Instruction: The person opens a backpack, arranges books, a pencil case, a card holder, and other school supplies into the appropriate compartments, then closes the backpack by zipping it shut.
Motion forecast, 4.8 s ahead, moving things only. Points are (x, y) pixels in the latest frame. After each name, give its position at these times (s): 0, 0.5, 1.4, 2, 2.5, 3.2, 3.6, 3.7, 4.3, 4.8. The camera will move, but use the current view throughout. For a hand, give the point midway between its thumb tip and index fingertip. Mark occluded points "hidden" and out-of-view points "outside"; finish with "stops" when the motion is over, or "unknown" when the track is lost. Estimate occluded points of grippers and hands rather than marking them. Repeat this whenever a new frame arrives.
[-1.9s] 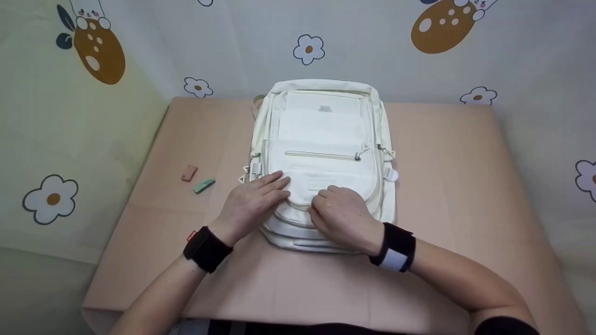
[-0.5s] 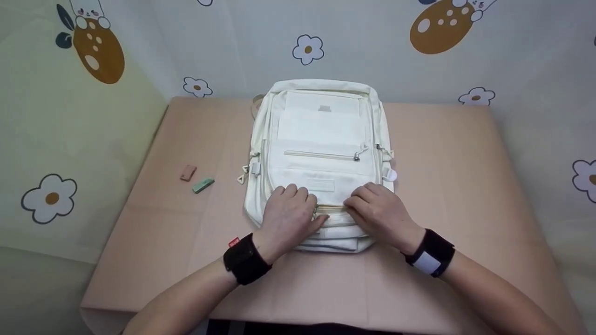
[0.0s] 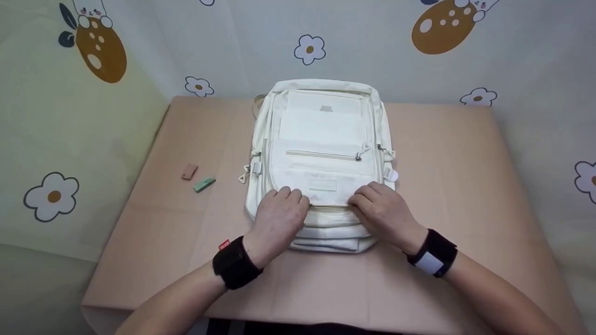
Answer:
left hand: (294, 214) (266, 199) (269, 199) (262, 182) (261, 177) (260, 174) (262, 151) (263, 148) (272, 156) (289, 177)
right hand: (348, 205) (349, 204) (300, 204) (307, 205) (307, 204) (306, 204) (306, 205) (306, 205) (306, 204) (309, 191)

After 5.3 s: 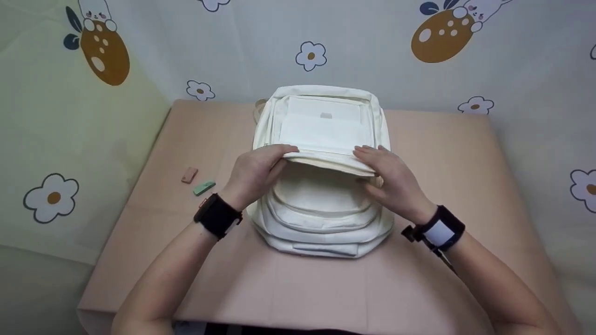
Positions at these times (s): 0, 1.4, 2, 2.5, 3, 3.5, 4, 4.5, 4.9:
green eraser: (204, 188) hidden (210, 184) (239, 170) (311, 161) (315, 161) (308, 164) stops
left hand: (288, 157) (242, 136) (205, 188) (239, 174) (307, 166) (312, 167) (264, 162) (199, 159) (186, 178)
right hand: (353, 169) (362, 147) stops

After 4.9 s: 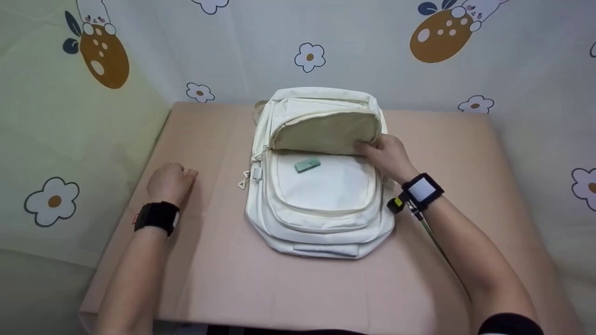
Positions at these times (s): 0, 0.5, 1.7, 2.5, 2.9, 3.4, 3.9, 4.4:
pink eraser: (191, 175) (202, 173) (337, 166) (333, 169) (333, 169) hidden hidden hidden
left hand: (186, 180) (199, 179) (331, 168) (296, 135) (290, 149) (289, 165) (291, 189) (292, 206)
right hand: (358, 151) (358, 151) (354, 152) (352, 147) (354, 149) (370, 158) (371, 154) (369, 152)

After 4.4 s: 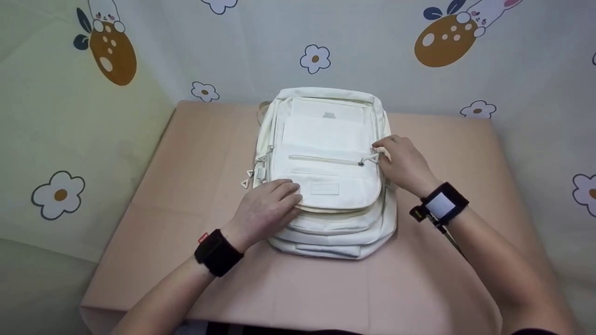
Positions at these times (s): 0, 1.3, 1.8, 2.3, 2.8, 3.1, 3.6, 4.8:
left hand: (296, 205) (268, 153) (265, 169) (265, 182) (265, 183) (265, 187) (275, 208) (284, 214)

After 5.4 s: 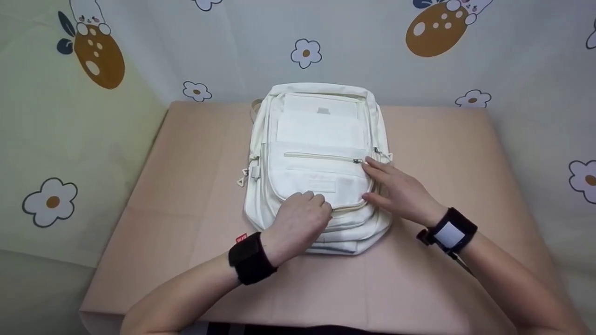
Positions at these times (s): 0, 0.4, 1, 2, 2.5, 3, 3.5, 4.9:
left hand: (320, 217) (305, 206) (294, 205) (293, 205) (293, 205) (317, 208) (330, 204) (329, 201)
right hand: (360, 183) (359, 183) (360, 183) (336, 217) (376, 205) (374, 203) (372, 205) (377, 166)

